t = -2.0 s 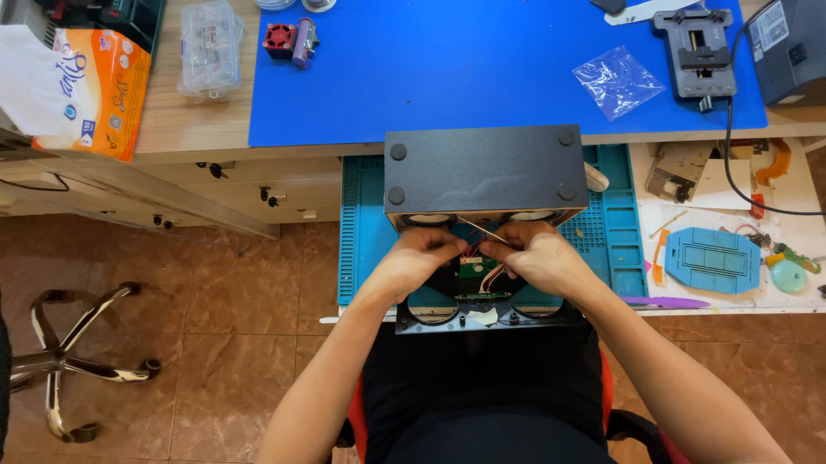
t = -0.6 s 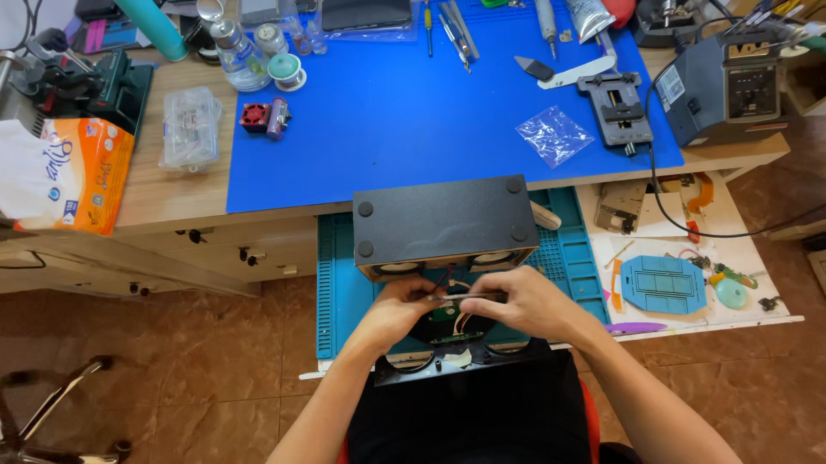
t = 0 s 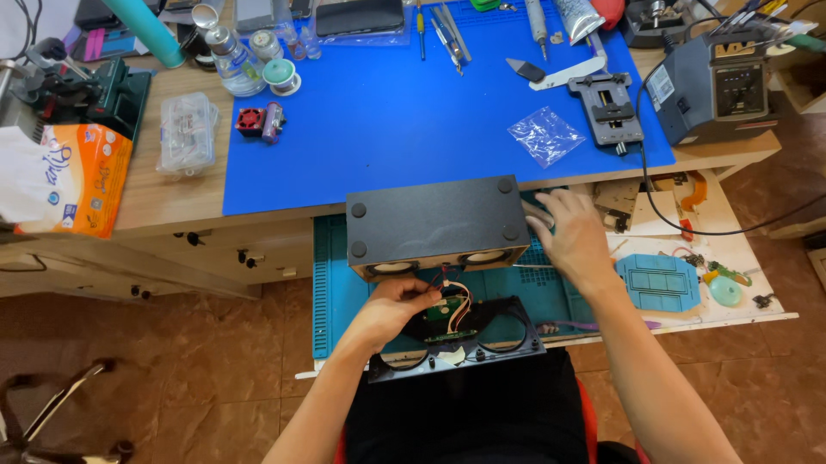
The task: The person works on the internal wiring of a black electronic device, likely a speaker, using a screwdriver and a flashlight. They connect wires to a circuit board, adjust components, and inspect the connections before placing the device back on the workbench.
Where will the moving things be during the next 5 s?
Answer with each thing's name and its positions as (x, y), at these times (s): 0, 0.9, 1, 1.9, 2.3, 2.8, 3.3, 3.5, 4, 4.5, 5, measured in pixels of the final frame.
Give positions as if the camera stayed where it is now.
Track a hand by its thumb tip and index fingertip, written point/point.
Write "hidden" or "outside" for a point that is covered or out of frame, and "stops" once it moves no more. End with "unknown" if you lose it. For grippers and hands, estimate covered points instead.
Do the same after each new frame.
white magnifier flashlight: (536, 214) (461, 305) (459, 301) (458, 303) (457, 303) (456, 304) (473, 291) (459, 302) (454, 303) (500, 289) (553, 162)
left hand: (440, 295)/(440, 299) (424, 285)/(435, 289) stops
right hand: (530, 218)/(538, 194) (469, 328)/(466, 298) (462, 323)/(462, 291) (457, 321)/(454, 292) (456, 323)/(453, 294) (453, 324)/(451, 295) (479, 306)/(475, 280) (457, 322)/(452, 292) (449, 321)/(446, 293) (493, 315)/(489, 286) (538, 165)/(551, 156)

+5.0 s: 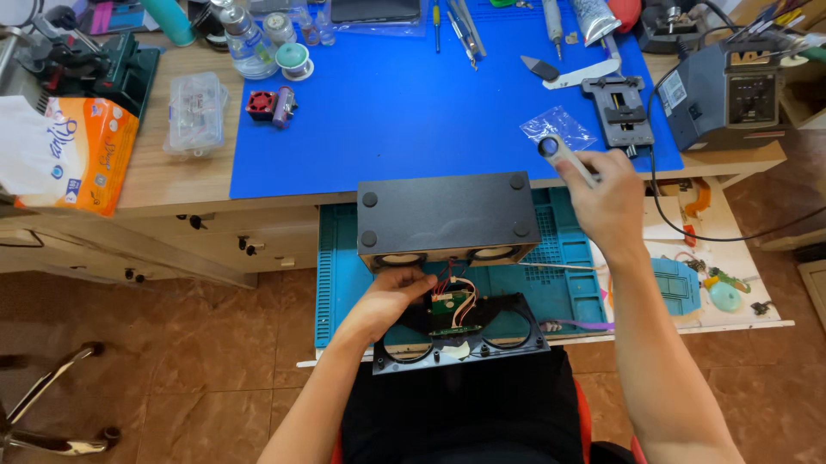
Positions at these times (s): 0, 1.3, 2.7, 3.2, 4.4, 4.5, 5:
white magnifier flashlight: (568, 162) (539, 129) stops
left hand: (435, 278)/(434, 290) (439, 300)/(445, 291) (444, 301)/(443, 293) stops
right hand: (552, 164)/(566, 156) (444, 298)/(446, 293) (447, 292)/(445, 291) (446, 293)/(447, 296) (447, 290)/(447, 295) (445, 293)/(442, 294) (450, 284)/(442, 283)

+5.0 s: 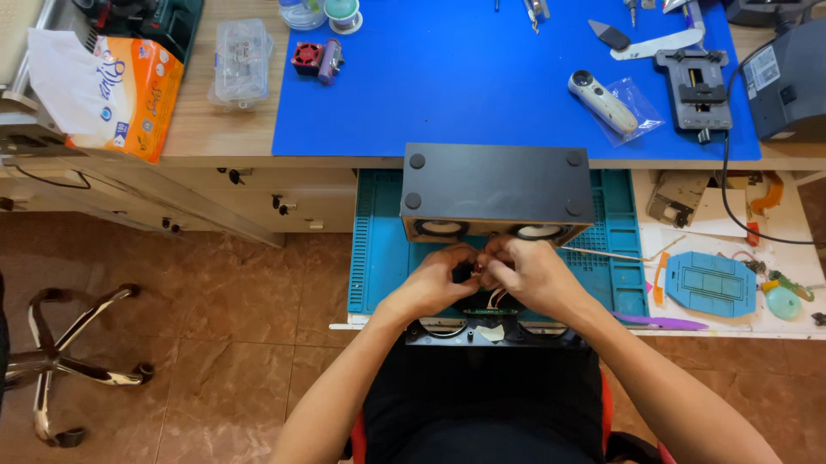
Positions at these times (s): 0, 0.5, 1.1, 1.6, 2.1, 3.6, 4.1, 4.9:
right hand: (488, 262)/(479, 260) (504, 268)/(507, 262) (500, 269)/(489, 267) (496, 271)/(489, 269) (485, 272)/(482, 265) (484, 268)/(484, 268) stops

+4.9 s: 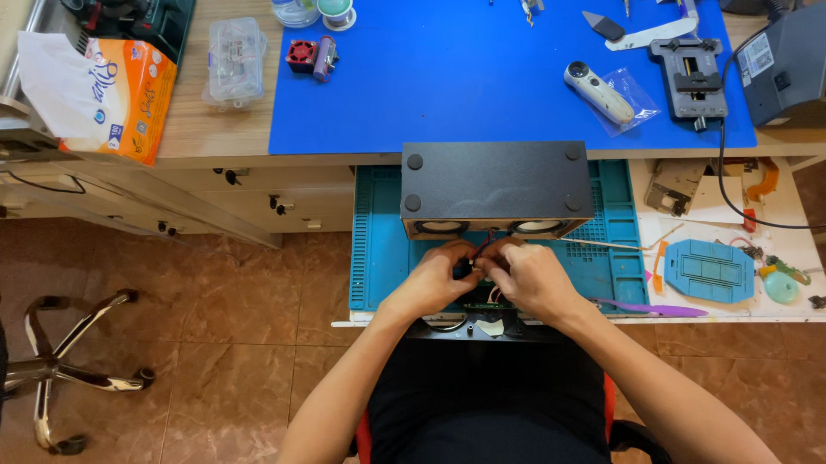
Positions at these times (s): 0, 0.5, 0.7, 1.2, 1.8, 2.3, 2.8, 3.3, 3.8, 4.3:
right hand: (483, 264)/(488, 263) (483, 265)/(487, 263) (485, 264)/(483, 263) (487, 263)/(481, 262) (484, 267)/(485, 264) (510, 261)/(501, 258) (528, 262)/(525, 252) (490, 280)/(491, 270) (483, 275)/(484, 272) (483, 277)/(487, 271)

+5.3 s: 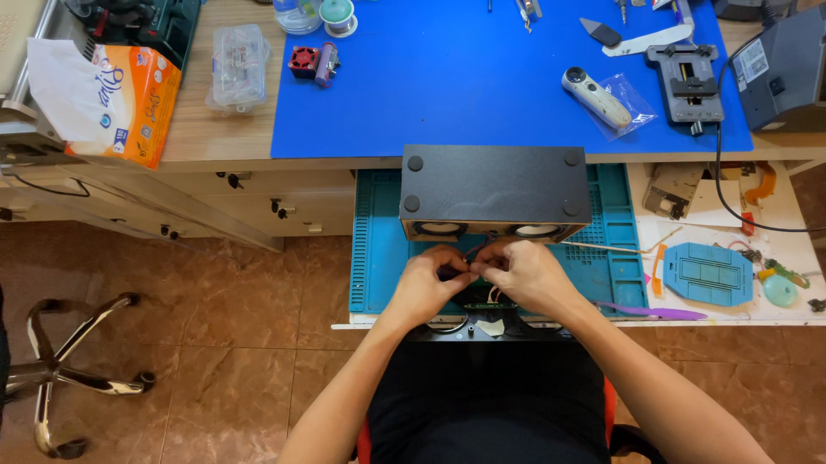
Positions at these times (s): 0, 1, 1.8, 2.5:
left hand: (472, 278)/(469, 270) (471, 281)/(474, 273) (422, 246)/(411, 208) (403, 211)/(371, 169)
right hand: (475, 273)/(475, 267) (490, 261)/(486, 261) (579, 227)/(574, 207) (584, 191)/(583, 158)

